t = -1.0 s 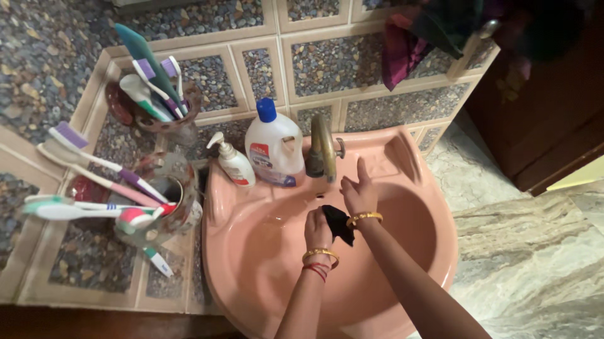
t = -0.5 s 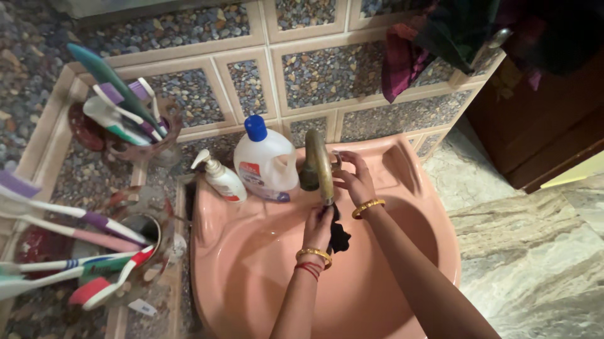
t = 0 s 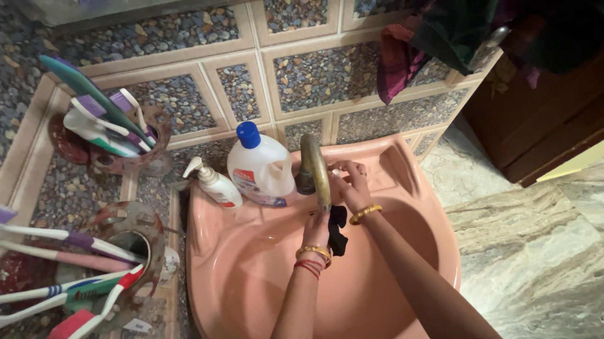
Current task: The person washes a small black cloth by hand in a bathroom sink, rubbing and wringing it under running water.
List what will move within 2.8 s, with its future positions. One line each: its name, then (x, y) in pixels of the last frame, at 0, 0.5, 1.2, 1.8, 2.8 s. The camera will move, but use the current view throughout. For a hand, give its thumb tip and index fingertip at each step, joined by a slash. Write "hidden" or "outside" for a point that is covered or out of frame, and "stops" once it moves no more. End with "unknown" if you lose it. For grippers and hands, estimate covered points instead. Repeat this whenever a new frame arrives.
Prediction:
small black cloth: (337, 232) (319, 224) (320, 226) (325, 233) hidden
left hand: (325, 211)/(334, 216) (307, 203)/(317, 213) (309, 212)/(316, 212) (315, 213)/(317, 215) (308, 227)/(315, 243)
right hand: (333, 177)/(334, 168) (328, 213)/(313, 215) (328, 216)/(320, 220) (343, 173)/(333, 180) (322, 235)/(307, 245)

